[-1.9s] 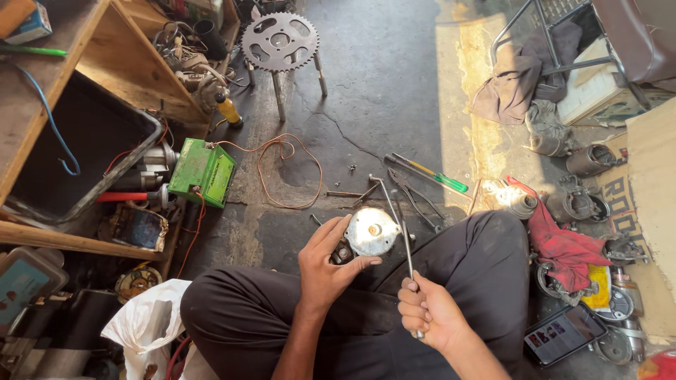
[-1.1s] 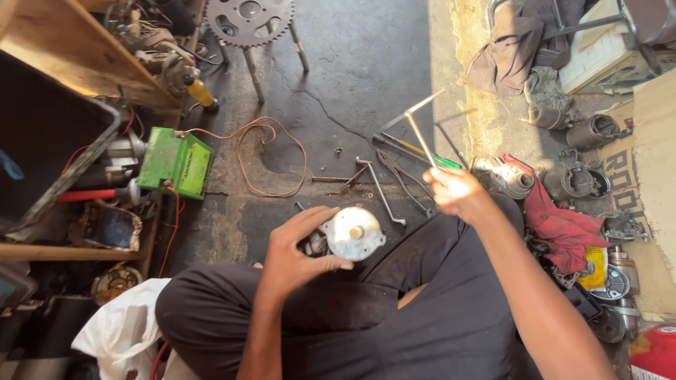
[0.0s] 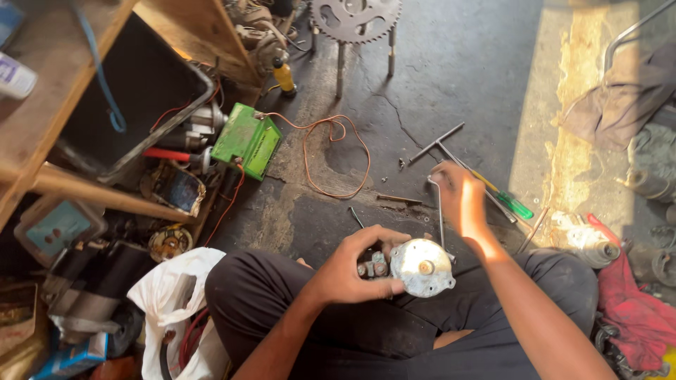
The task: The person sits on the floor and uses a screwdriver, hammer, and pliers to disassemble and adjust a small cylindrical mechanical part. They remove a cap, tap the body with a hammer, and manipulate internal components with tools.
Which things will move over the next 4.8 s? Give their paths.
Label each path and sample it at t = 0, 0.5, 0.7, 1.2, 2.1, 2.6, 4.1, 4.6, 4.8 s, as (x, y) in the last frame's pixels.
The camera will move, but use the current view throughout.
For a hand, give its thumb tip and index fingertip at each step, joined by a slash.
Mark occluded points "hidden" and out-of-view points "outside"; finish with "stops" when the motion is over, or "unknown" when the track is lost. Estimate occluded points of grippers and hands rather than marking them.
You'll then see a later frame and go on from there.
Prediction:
starter motor with silver end cap: (416, 268) (416, 264) (418, 260) (420, 255) (414, 259) (405, 254) (411, 255) (419, 264) (421, 266)
metal pliers: (463, 205) (463, 205) (463, 205) (463, 205) (462, 201) (490, 246) (469, 307) (480, 295) (444, 311)
left hand: (397, 290)/(403, 242) (362, 244)/(383, 224) (372, 228)/(395, 228) (388, 238)/(388, 240) (419, 291)/(397, 225) (400, 279)/(383, 228) (359, 229)/(376, 231) (418, 294)/(414, 230) (403, 283)/(445, 251)
right hand: (437, 175)/(437, 168) (438, 262)/(424, 244) (430, 252)/(420, 241) (470, 274)/(464, 255) (461, 234)/(471, 210) (448, 267)/(467, 262) (441, 305)/(455, 302) (454, 332)/(450, 303) (427, 330)/(419, 314)

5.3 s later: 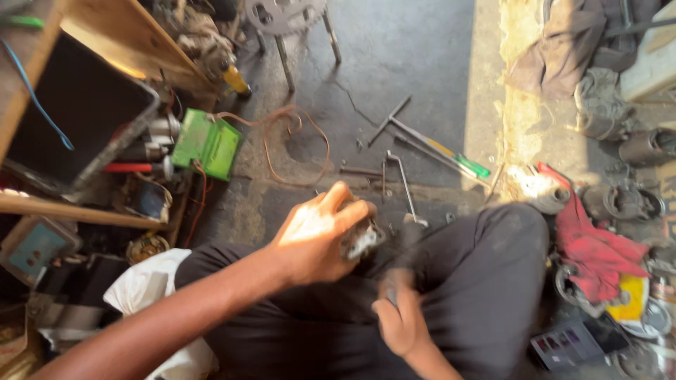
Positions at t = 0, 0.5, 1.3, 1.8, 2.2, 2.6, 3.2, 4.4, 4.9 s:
starter motor with silver end cap: (361, 239) (364, 237) (375, 239) (367, 229) (368, 224) (378, 220) (376, 220) (373, 227) (364, 229)
metal pliers: (399, 264) (427, 269) (423, 255) (430, 238) (428, 210) stops
left hand: (356, 252)/(373, 214) (363, 248)/(380, 213) (365, 252)/(387, 215) (363, 247)/(381, 203) (348, 262)/(331, 205) (349, 248)/(354, 206) (347, 251)/(354, 206) (342, 252)/(355, 213) (354, 262)/(348, 189)
right hand: (387, 301)/(392, 304) (387, 302)/(388, 295) (388, 297)/(394, 304) (414, 255)/(413, 255) (436, 209)/(435, 172) (379, 252)/(371, 191) (374, 249)/(380, 187) (374, 260)/(355, 198) (427, 217)/(444, 202)

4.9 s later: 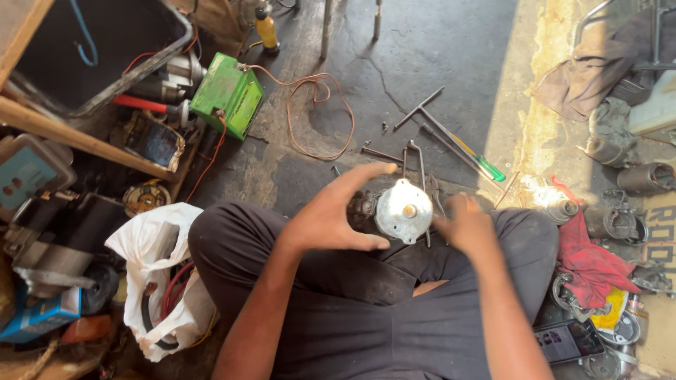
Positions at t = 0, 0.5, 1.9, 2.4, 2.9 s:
metal pliers: (436, 204) (486, 179) (461, 228) (438, 232) (421, 235)
left hand: (380, 244)/(388, 169) (391, 244)/(395, 180) (394, 237)/(398, 185) (368, 230)/(384, 181) (371, 228)/(383, 182)
right hand: (432, 212)/(451, 200) (488, 229)/(473, 219) (500, 269)/(503, 275) (472, 282)/(476, 279) (463, 279)/(471, 287)

